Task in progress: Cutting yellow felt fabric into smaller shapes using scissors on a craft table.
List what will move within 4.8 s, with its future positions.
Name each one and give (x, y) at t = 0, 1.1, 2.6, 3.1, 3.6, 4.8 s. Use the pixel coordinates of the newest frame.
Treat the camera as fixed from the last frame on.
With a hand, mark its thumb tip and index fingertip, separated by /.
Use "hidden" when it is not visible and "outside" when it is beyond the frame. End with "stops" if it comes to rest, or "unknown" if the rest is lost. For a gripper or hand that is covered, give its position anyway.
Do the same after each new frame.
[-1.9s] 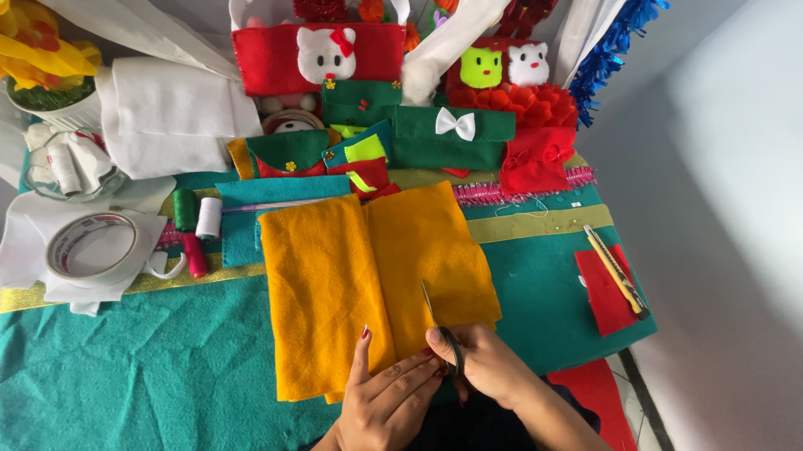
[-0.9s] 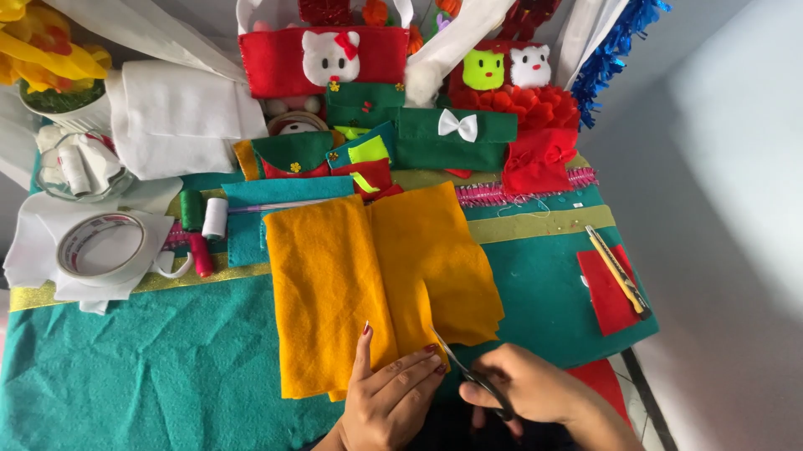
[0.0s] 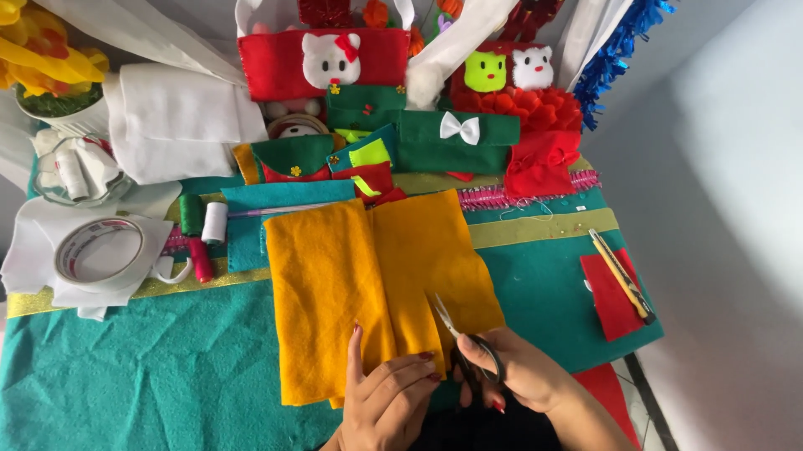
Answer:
black-handled scissors: (462, 342) (439, 318) (437, 311) (430, 294) stops
right hand: (457, 333)/(459, 382) (421, 314)/(456, 352) (419, 307)/(452, 339) (410, 292)/(447, 322) stops

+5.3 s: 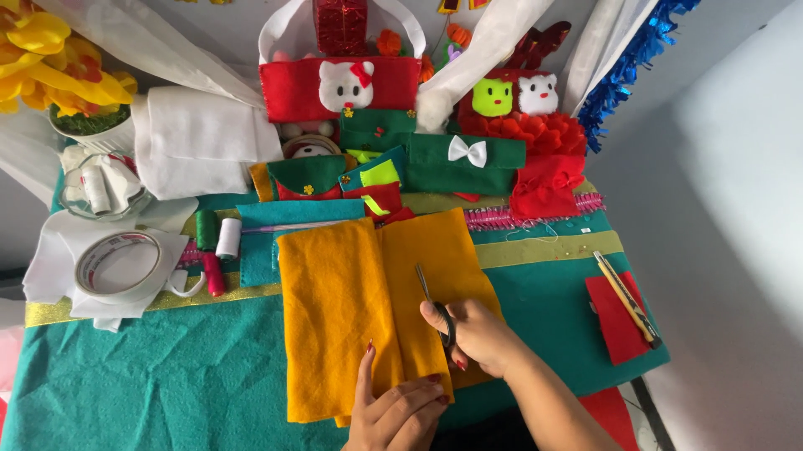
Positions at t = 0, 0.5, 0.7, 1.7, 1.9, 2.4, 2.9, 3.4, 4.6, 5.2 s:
black-handled scissors: (435, 309) (438, 304) (434, 294) (432, 287) (432, 288) (432, 282) (424, 264) (423, 268) (419, 253) (418, 251)
right hand: (417, 305)/(455, 332) (422, 308)/(460, 332) (417, 296)/(451, 324) (415, 291)/(448, 316) (415, 293)/(442, 316) (414, 285)/(446, 312) (407, 268)/(437, 295) (406, 271)/(445, 298) (403, 255)/(440, 280) (402, 253)/(438, 280)

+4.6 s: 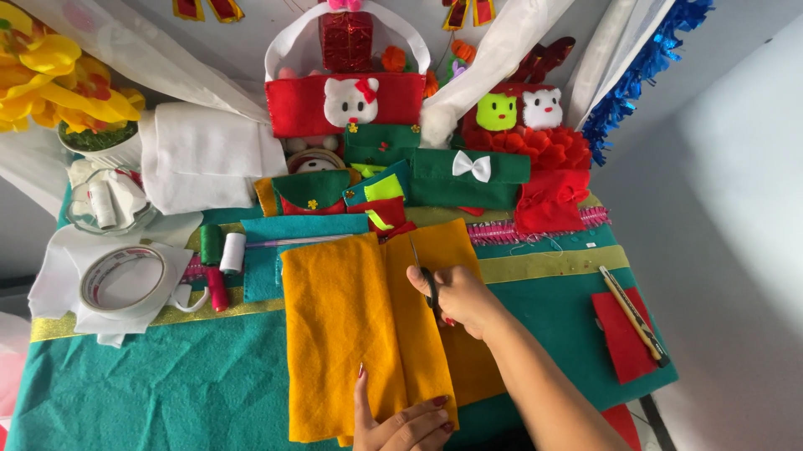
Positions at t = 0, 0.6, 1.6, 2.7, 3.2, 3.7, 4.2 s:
black-handled scissors: (424, 273) (423, 271) (431, 272) (586, 301) stops
large folded yellow felt sheet: (363, 336) (363, 336) (363, 336) (382, 340) (249, 378) (216, 395) (216, 395)
yellow felt strip: hidden hidden (471, 334) (465, 310) (493, 305) (501, 351) (442, 343)
left hand: (439, 416)/(453, 429) (437, 415)/(453, 430) (462, 443)/(444, 419) (361, 372)/(357, 319) (208, 423)/(216, 356) (376, 419)/(409, 348) (365, 374)/(311, 309)
right hand: (407, 270)/(445, 296) (406, 268)/(443, 295) (416, 281)/(446, 300) (485, 341)/(500, 334) (534, 319)/(533, 302) (533, 338)/(524, 327) (516, 312)/(524, 283)

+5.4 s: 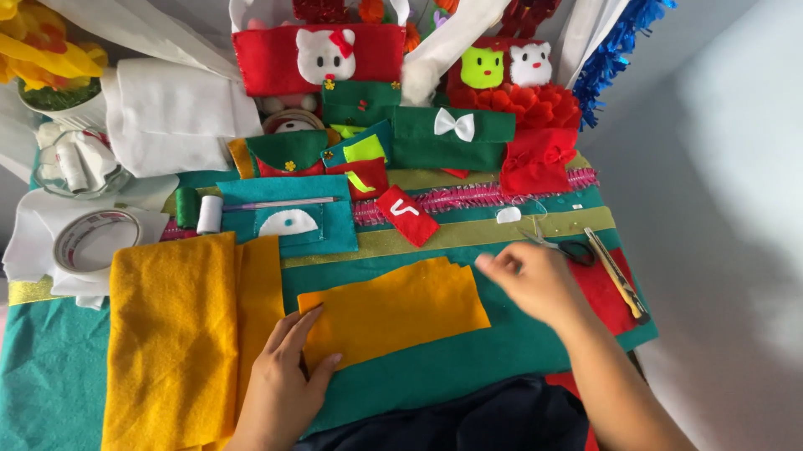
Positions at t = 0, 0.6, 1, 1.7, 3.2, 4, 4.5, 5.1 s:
black-handled scissors: (558, 247) (558, 247) (549, 259) (580, 277) (543, 292) (532, 261) (526, 318) (497, 383)
yellow felt strip: (395, 309) (386, 303) (400, 382) (420, 286) (449, 290) (415, 296) (404, 298) (410, 304)
left hand: (335, 355)/(321, 308) (317, 323)/(326, 293) (369, 396)/(374, 387) (412, 309)/(403, 291) (406, 214)/(403, 198) (334, 302)/(328, 275) (447, 311)/(458, 285) (452, 329)/(465, 304)
right hand: (486, 258)/(499, 272) (546, 275)/(580, 241) (551, 280)/(572, 262) (570, 309)/(603, 280) (524, 314)/(547, 297) (522, 270)/(543, 247) (527, 312)/(515, 332) (498, 377)/(496, 420)

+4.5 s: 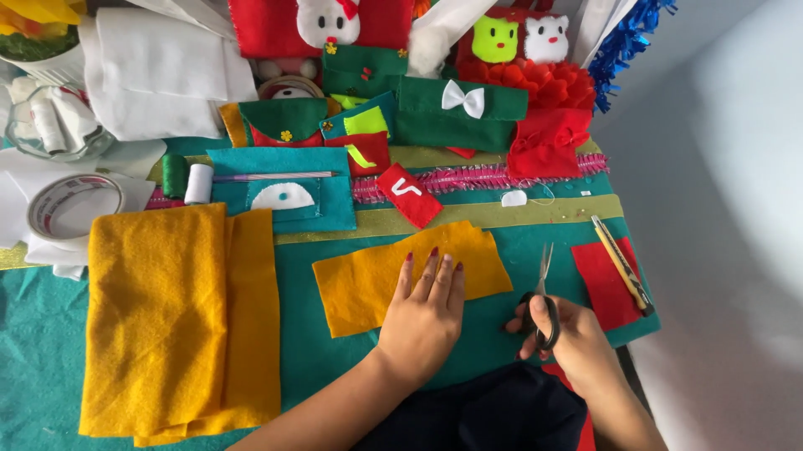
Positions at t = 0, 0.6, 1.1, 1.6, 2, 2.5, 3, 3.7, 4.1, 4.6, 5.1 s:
black-handled scissors: (541, 301) (501, 371) (495, 354) (494, 347) (493, 345) (495, 348) (496, 346) (496, 343) (495, 335) stops
left hand: (448, 293)/(460, 267) (452, 312)/(467, 287) (473, 313)/(482, 302) (472, 317)/(481, 307) (474, 317)/(484, 305) (473, 315)/(483, 305) (474, 316)/(485, 305) (478, 321)/(488, 310) stops
right hand: (530, 297)/(516, 317) (498, 362)/(493, 406) (494, 348)/(483, 390) (493, 338)/(478, 383) (489, 341)/(479, 382) (486, 345)/(484, 386) (485, 348)/(487, 386) (495, 333)/(480, 378) (492, 325)/(482, 368) stops

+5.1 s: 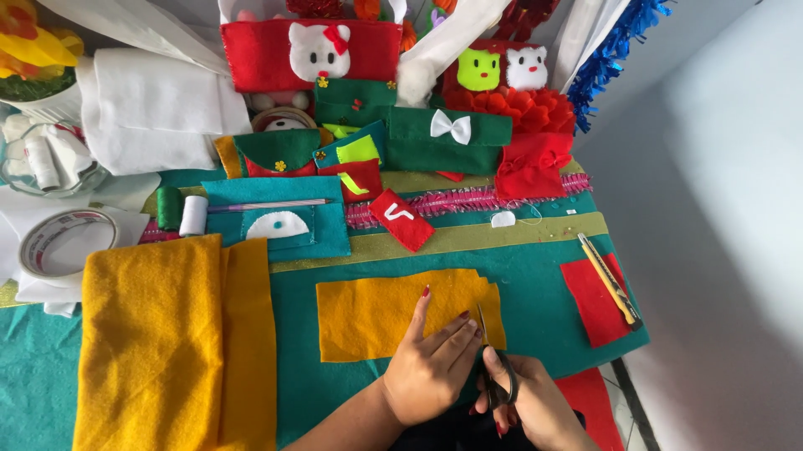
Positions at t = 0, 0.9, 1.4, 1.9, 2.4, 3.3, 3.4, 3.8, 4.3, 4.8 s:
black-handled scissors: (489, 351) (491, 338) (491, 340) (493, 337) (491, 326) (489, 324) (489, 325) (489, 325) (557, 293) (534, 250)
left hand: (474, 348)/(481, 337) (475, 354)/(484, 342) (475, 354)/(482, 345) (476, 356)/(486, 344) (481, 359)/(486, 351) (482, 358)/(485, 348) (483, 358)/(486, 348) (482, 358)/(488, 349) (472, 340)/(474, 307) (482, 332)/(438, 267)
right hand: (484, 346)/(481, 387) (483, 333)/(481, 372) (481, 333)/(486, 373) (484, 329)/(479, 368) (480, 315)/(476, 355) (472, 319)/(477, 356) (472, 320)/(476, 356) (472, 321)/(482, 355) (542, 332)/(576, 287) (509, 278)/(524, 271)

